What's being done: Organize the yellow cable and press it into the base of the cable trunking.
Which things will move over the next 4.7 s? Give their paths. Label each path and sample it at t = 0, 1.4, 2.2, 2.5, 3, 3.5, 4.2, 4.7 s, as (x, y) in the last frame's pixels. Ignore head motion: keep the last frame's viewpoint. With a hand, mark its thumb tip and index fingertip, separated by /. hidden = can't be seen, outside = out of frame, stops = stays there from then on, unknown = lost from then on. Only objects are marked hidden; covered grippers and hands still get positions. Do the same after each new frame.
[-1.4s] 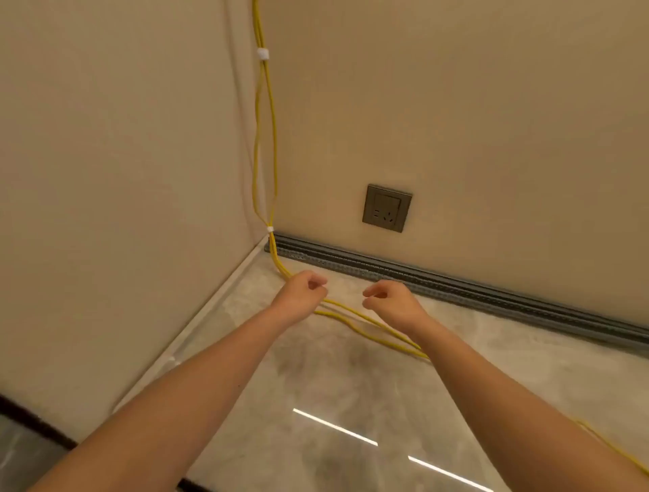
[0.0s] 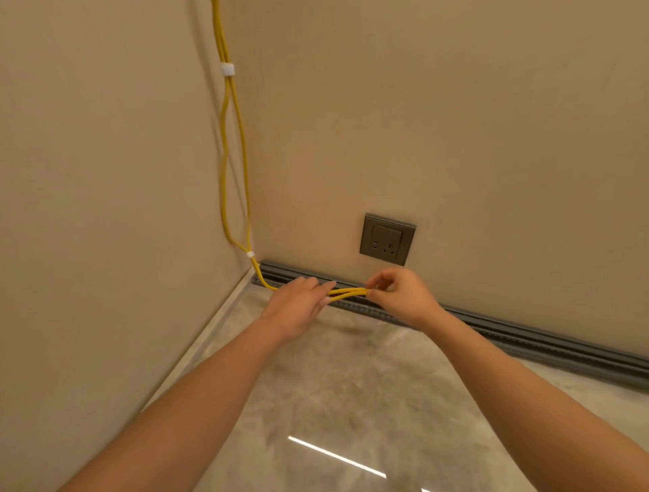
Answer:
yellow cable: (348, 292) (339, 304) (312, 319) (306, 319) (296, 319) (295, 319) (311, 321) (349, 331)
gray slotted trunking base: (487, 342) (487, 342) (437, 350) (433, 352) (434, 348) (422, 345) (433, 348) (460, 357)
left hand: (329, 294)/(335, 276) (324, 292)/(326, 289) (292, 315)/(302, 299) (287, 311)/(295, 305) (263, 324)/(279, 315) (246, 322)/(256, 308) (300, 334)/(304, 315) (333, 333)/(329, 316)
right hand: (367, 290)/(366, 290) (365, 303)/(356, 305) (332, 325)/(321, 319) (331, 327)/(319, 321) (326, 330)/(307, 319) (327, 330)/(313, 311) (330, 328)/(320, 322) (364, 341)/(358, 316)

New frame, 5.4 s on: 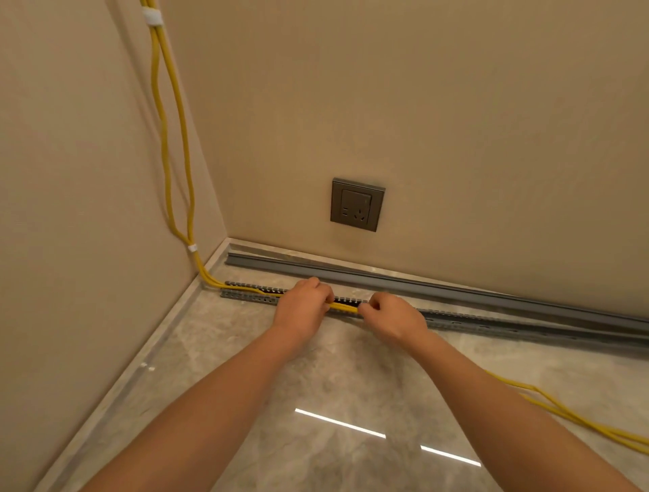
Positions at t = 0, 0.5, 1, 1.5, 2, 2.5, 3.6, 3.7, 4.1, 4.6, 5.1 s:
yellow cable: (345, 307) (359, 306) (374, 310) (393, 309) (346, 305) (424, 316) (449, 323) (451, 323) (450, 318) (471, 322) (500, 326)
gray slotted trunking base: (456, 324) (456, 321) (462, 323) (487, 328) (480, 324) (453, 323) (463, 324) (466, 325) (463, 324) (467, 326) (493, 328)
left hand: (328, 300)/(332, 292) (344, 307)/(353, 298) (342, 303)/(350, 303) (347, 306)/(356, 301) (398, 315)/(402, 309) (395, 311)/(400, 307) (404, 312)/(407, 304) (404, 312)/(407, 305) (404, 316)/(406, 309) (465, 326)/(458, 320) (460, 317)/(462, 316)
right hand: (362, 305)/(369, 315) (373, 301)/(367, 304) (388, 301)/(397, 307) (416, 302)/(419, 308) (416, 305)/(416, 306) (439, 303)/(444, 306) (475, 330)/(482, 353) (473, 330)/(484, 344) (477, 311)/(482, 312) (486, 318)/(472, 318) (514, 316)/(533, 335)

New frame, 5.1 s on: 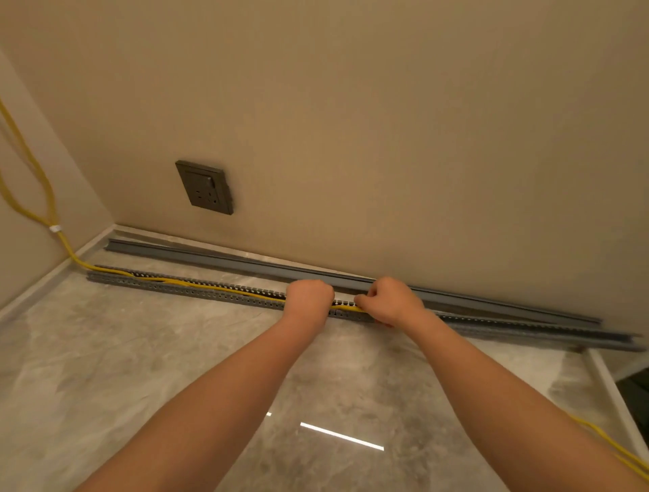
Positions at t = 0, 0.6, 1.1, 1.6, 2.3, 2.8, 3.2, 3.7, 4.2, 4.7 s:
yellow cable: (345, 307) (353, 307) (350, 312) (346, 353) (297, 348) (311, 360) (310, 360) (327, 365) (333, 367) (347, 375)
gray slotted trunking base: (342, 309) (344, 312) (345, 313) (346, 354) (324, 360) (324, 363) (338, 369) (353, 375) (348, 371) (359, 379)
left hand: (308, 299)/(316, 299) (311, 303)/(318, 302) (304, 306)/(312, 302) (323, 342)/(317, 336) (358, 369)/(353, 369) (355, 369)/(360, 366) (353, 375)/(357, 367) (422, 400)/(420, 387) (414, 392)/(413, 385) (440, 409)/(441, 400)
right hand: (357, 297)/(371, 316) (375, 304)/(380, 311) (379, 307)/(380, 311) (373, 355)/(376, 354) (386, 369)/(386, 379) (423, 387)/(439, 403) (432, 393)/(438, 397) (439, 395)/(437, 399) (472, 402)/(497, 417) (492, 412)/(497, 414)

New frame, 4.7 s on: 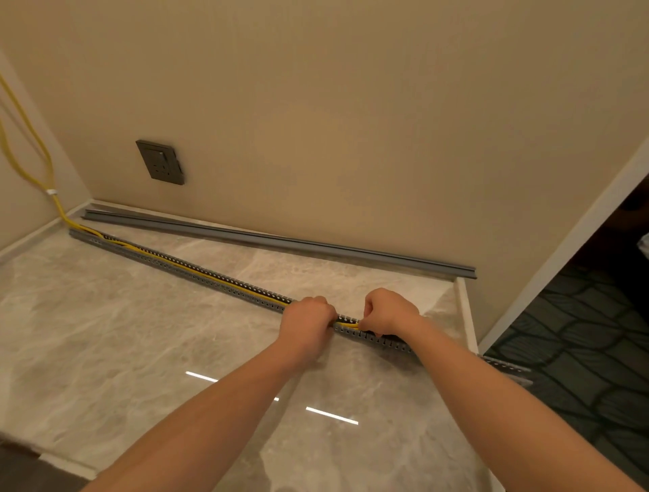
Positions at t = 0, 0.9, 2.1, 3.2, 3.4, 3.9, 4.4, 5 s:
yellow cable: (253, 295) (270, 299) (292, 305) (295, 303) (297, 302) (295, 297) (298, 293) (300, 294)
gray slotted trunking base: (264, 299) (264, 298) (259, 296) (262, 296) (265, 297) (270, 292) (286, 294) (294, 297)
left hand: (325, 322)/(331, 319) (352, 324)/(354, 321) (389, 337)/(387, 332) (387, 330)/(388, 331) (420, 340)/(422, 333) (424, 331)/(426, 332) (420, 329)/(430, 320) (424, 327)/(434, 318)
right hand: (365, 325)/(369, 326) (392, 327)/(404, 339) (400, 332)/(425, 337) (448, 331)/(449, 336) (449, 335)/(450, 339) (450, 331)/(444, 330) (461, 351)/(507, 337) (489, 342)/(510, 332)

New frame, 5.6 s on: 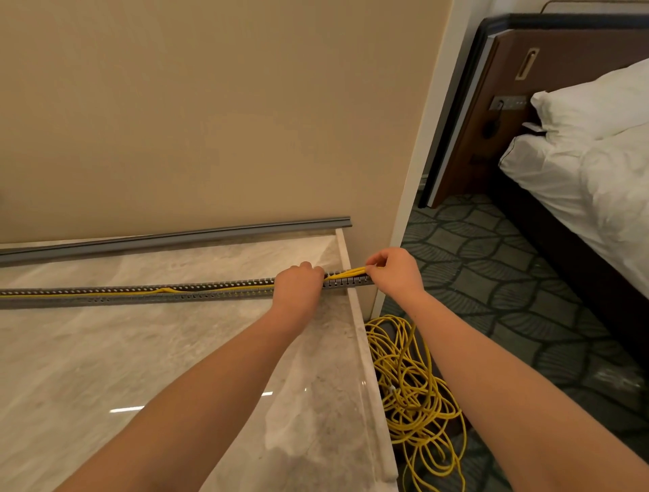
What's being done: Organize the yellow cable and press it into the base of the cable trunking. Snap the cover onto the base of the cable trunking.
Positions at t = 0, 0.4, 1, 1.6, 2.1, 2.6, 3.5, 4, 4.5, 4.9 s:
yellow cable: (167, 290) (166, 289) (164, 289) (162, 288) (159, 289) (150, 287) (87, 283) (71, 278) stops
gray slotted trunking base: (152, 295) (149, 294) (147, 294) (146, 294) (146, 293) (113, 295) (127, 287) (163, 299) stops
gray trunking cover strip: (152, 241) (152, 241) (152, 241) (152, 241) (152, 241) (152, 241) (152, 241) (152, 241) (96, 239) (103, 238)
left hand: (305, 283)/(313, 272) (303, 282)/(312, 272) (302, 284)/(311, 273) (299, 284)/(310, 274) (300, 284)/(307, 279) (263, 282)/(272, 278) (172, 283)/(187, 278) (146, 261)/(157, 256) (93, 260)/(101, 238) (99, 258)/(109, 233)
right hand: (369, 265)/(366, 263) (367, 268)/(363, 268) (371, 269)/(365, 270) (369, 272)/(364, 271) (345, 279)/(343, 280) (289, 281)/(299, 274) (218, 279)/(208, 275) (187, 242)/(186, 236) (156, 246)/(152, 234) (157, 237)/(160, 236)

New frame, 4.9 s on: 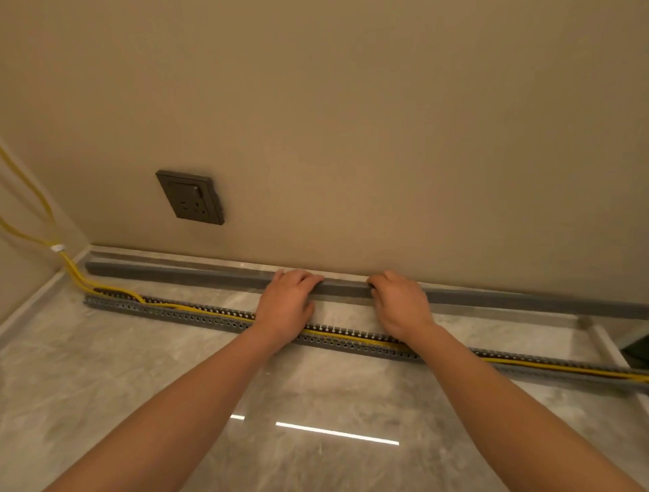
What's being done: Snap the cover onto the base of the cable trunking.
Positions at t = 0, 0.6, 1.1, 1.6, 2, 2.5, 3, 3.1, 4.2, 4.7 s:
gray slotted trunking base: (340, 341) (340, 341) (340, 341) (340, 341) (340, 341) (340, 341) (340, 341) (340, 341) (375, 343) (371, 339)
gray trunking cover strip: (345, 289) (387, 315) (361, 341) (430, 360) (479, 365) (500, 363) (491, 365) (487, 365) (544, 379) (539, 375)
left hand: (312, 300)/(322, 272) (385, 315)/(389, 307) (413, 339)/(409, 328) (538, 390)/(534, 352) (574, 364)/(569, 357) (598, 351)/(555, 334) (575, 360)/(546, 352) (574, 361)/(546, 354) outside outside
right hand: (375, 287)/(369, 282) (457, 326)/(457, 312) (490, 352)/(474, 341) (574, 402)/(569, 375) (644, 396)/(625, 371) outside outside outside outside outside

